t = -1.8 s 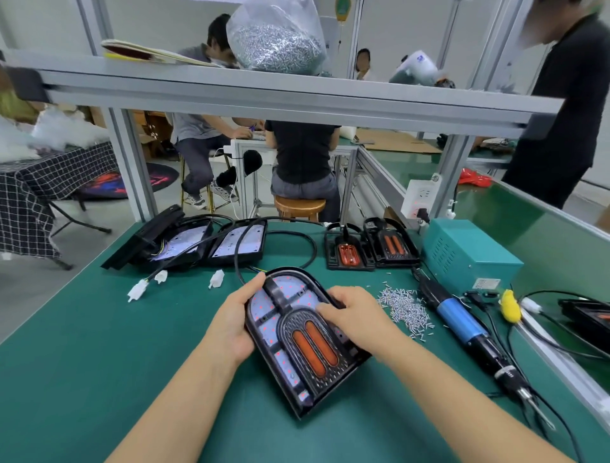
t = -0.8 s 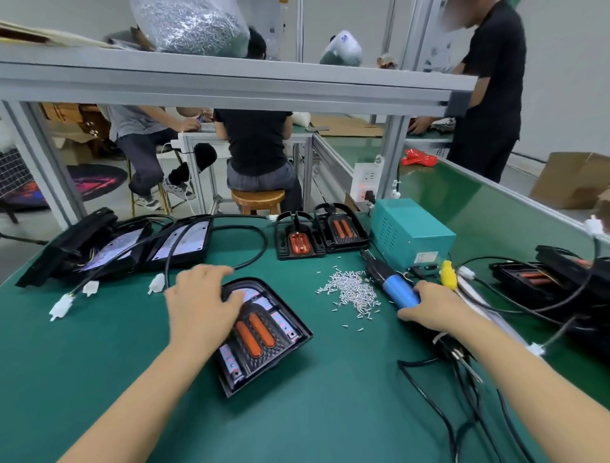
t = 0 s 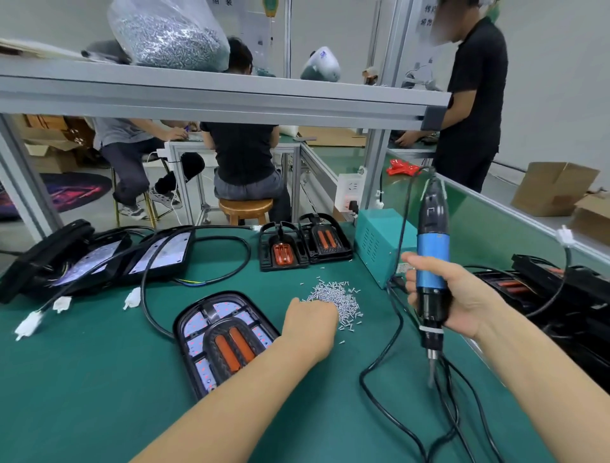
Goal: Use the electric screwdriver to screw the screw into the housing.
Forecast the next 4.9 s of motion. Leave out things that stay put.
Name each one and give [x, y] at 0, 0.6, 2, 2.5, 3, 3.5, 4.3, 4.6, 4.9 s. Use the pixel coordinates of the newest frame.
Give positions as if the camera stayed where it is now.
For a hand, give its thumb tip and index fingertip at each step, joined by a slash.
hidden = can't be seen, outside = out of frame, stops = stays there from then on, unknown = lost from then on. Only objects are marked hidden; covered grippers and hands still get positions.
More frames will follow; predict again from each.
blue and black electric screwdriver: [433, 260] [416, 216] [335, 226] [340, 234] [347, 255] [333, 272] [310, 282] [304, 279] [305, 279]
small silver screw: hidden [261, 302] [246, 304] [248, 303] [260, 327] [265, 346] hidden hidden hidden
left hand: [315, 326]/[329, 331] [260, 312]/[266, 300] [256, 312]/[247, 299] [246, 313]/[250, 302] [187, 320]/[164, 336] [226, 331]/[191, 327] [228, 332]/[222, 329] stops
right hand: [404, 263]/[400, 261] [409, 191]/[396, 201] [334, 211]/[334, 218] [334, 218]/[339, 223] [340, 244]/[346, 250] [324, 268]/[328, 275] [302, 282]/[307, 285] [300, 280]/[305, 279] [285, 290]/[303, 283]

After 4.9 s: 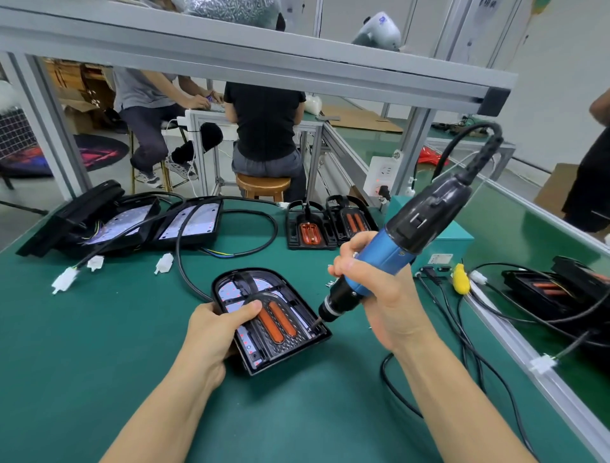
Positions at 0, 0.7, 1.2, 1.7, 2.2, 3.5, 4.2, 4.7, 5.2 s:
black lamp housing with orange-striped insert and cable: [270, 319] [269, 319] [268, 318] [267, 318] [268, 319] [278, 318] [257, 311] stops
blue and black electric screwdriver: [379, 260] [384, 257] [374, 255] [359, 242] [369, 250] [420, 234] [381, 245] [378, 241] [394, 239]
left hand: [260, 305]/[252, 302] [259, 304]/[250, 300] [261, 305]/[251, 301] [261, 305]/[249, 301] [260, 305]/[250, 301] [263, 318]/[234, 321] [352, 263]/[350, 260] [343, 271]/[355, 247] [347, 275]/[352, 273]
right hand: [335, 270]/[354, 264] [339, 271]/[359, 247] [352, 262]/[350, 246] [330, 230]/[337, 201] [335, 225]/[348, 221] [416, 189]/[421, 203] [386, 202]/[380, 219] [380, 199]/[374, 218] [432, 208]/[400, 214]

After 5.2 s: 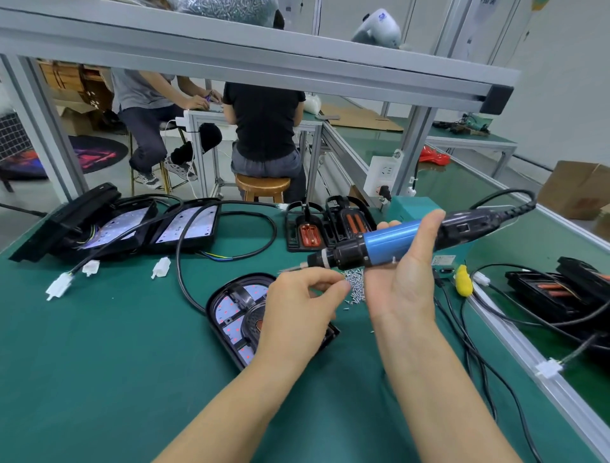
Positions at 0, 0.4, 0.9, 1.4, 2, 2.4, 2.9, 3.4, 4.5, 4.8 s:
black lamp housing with orange-striped insert and cable: [253, 320] [253, 320] [253, 320] [253, 320] [253, 320] [253, 320] [253, 320] [253, 320] [272, 329] [273, 329]
blue and black electric screwdriver: [396, 242] [390, 243] [389, 252] [421, 257] [392, 242] [390, 243] [390, 246] [379, 240] [323, 231] [318, 229]
small silver screw: hidden hidden hidden hidden [253, 281] [258, 283] [265, 275] [264, 278] hidden hidden
left hand: [347, 280]/[353, 279] [369, 252]/[385, 250] [365, 241]/[369, 244] [255, 276]/[253, 266] [252, 289]/[259, 280] [255, 292]/[261, 283] [258, 280]/[262, 270] [244, 278]/[244, 264] [262, 298]/[227, 269] [264, 297]/[227, 269]
right hand: [435, 210]/[402, 216] [416, 212]/[376, 225] [415, 215]/[387, 225] [425, 219]/[432, 222] [392, 211]/[403, 199] [385, 215]/[402, 200] [384, 219]/[401, 208] [368, 216]/[388, 204] [305, 212]/[315, 197] [300, 210]/[305, 209]

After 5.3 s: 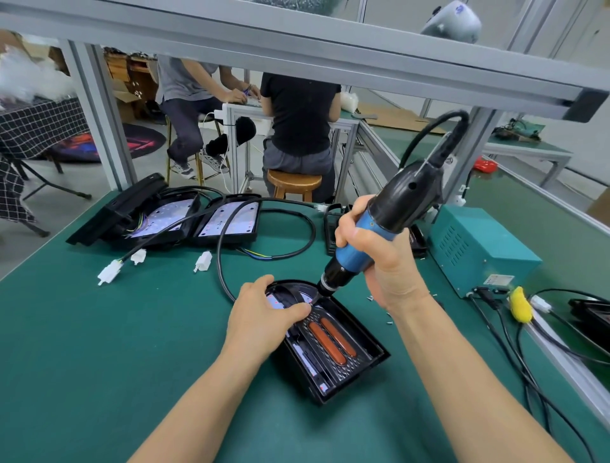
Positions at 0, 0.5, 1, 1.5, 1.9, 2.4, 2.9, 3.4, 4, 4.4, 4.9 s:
black lamp housing with orange-striped insert and cable: [322, 339] [323, 325] stops
blue and black electric screwdriver: [365, 242] [448, 235] [540, 256] [578, 275] [588, 274] [479, 258] [446, 256] [429, 253] [394, 247] [353, 269] [347, 272]
small silver screw: hidden hidden hidden hidden hidden [322, 300] [301, 304] [292, 303] [274, 301] [266, 330] [268, 330]
left hand: [308, 300]/[271, 268] [299, 297]/[256, 277] [395, 289]/[398, 293] [383, 298]/[399, 307] [399, 276]/[403, 280] [318, 307]/[325, 300] [298, 310]/[304, 304] [292, 313]/[296, 305] [268, 304]/[270, 298] [261, 309]/[269, 308] [264, 310]/[275, 309]
right hand: [343, 233]/[356, 218] [437, 206]/[463, 199] [536, 221]/[570, 220] [574, 237]/outside [580, 235]/outside [478, 219]/[497, 208] [439, 219]/[459, 205] [421, 219]/[443, 204] [379, 215]/[401, 200] [337, 244]/[354, 228] [331, 248]/[347, 229]

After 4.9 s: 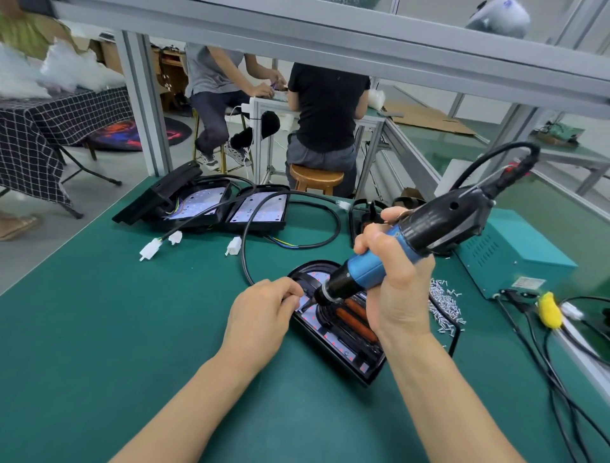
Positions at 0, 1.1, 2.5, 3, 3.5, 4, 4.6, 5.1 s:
blue and black electric screwdriver: [381, 260] outside [549, 289] [562, 332] [523, 352] [518, 353] [574, 317] [573, 318]
small silver screw: hidden hidden [347, 313] [360, 342] hidden hidden hidden hidden
left hand: [293, 294]/[303, 294] [406, 291]/[412, 296] [347, 325]/[347, 315] [361, 348]/[368, 340] [354, 355]/[362, 358] [356, 362]/[363, 364] [367, 333]/[377, 344] [449, 298]/[456, 300]
right hand: [366, 236]/[383, 218] [602, 266]/outside [529, 242]/[548, 227] [537, 283]/[560, 264] [471, 294]/[501, 277] [425, 293]/[447, 268] [520, 254]/[530, 263] [490, 266]/[503, 293]

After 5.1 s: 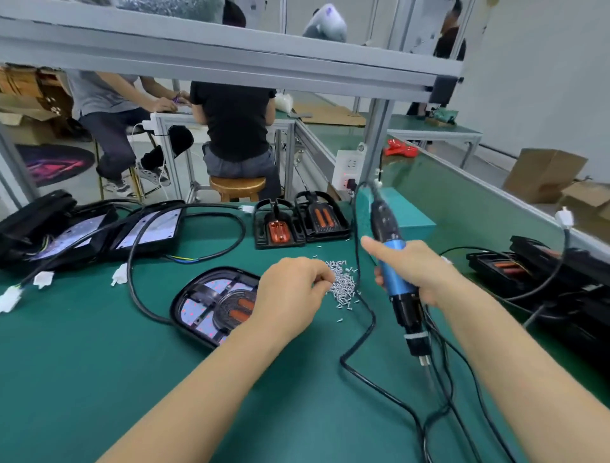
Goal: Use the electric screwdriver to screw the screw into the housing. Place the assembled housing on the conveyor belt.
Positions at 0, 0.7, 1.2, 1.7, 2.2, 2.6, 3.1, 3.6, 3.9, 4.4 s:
black lamp housing with orange-striped insert and cable: [229, 307] [229, 307] [236, 315] [237, 245] [282, 276] [274, 258] [222, 230] [238, 187] [257, 200] [301, 225]
blue and black electric screwdriver: [396, 269] [380, 282] [377, 282] [377, 282] [377, 282] hidden hidden hidden hidden hidden
left hand: [326, 275]/[334, 276] [296, 277]/[306, 279] [167, 309]/[173, 316] [271, 300]/[278, 279] [163, 260]/[170, 247] [168, 232]/[174, 217] [137, 203]/[152, 182] [220, 214]/[211, 164] [234, 210]/[211, 174] [274, 226]/[268, 199]
right hand: [358, 240]/[376, 260] [349, 284]/[387, 290] [234, 302]/[256, 307] [253, 236]/[257, 247] [305, 266]/[296, 258] [295, 254]/[298, 255] [255, 225]/[259, 221] [282, 169]/[281, 203] [293, 193]/[300, 173] [336, 223]/[336, 206]

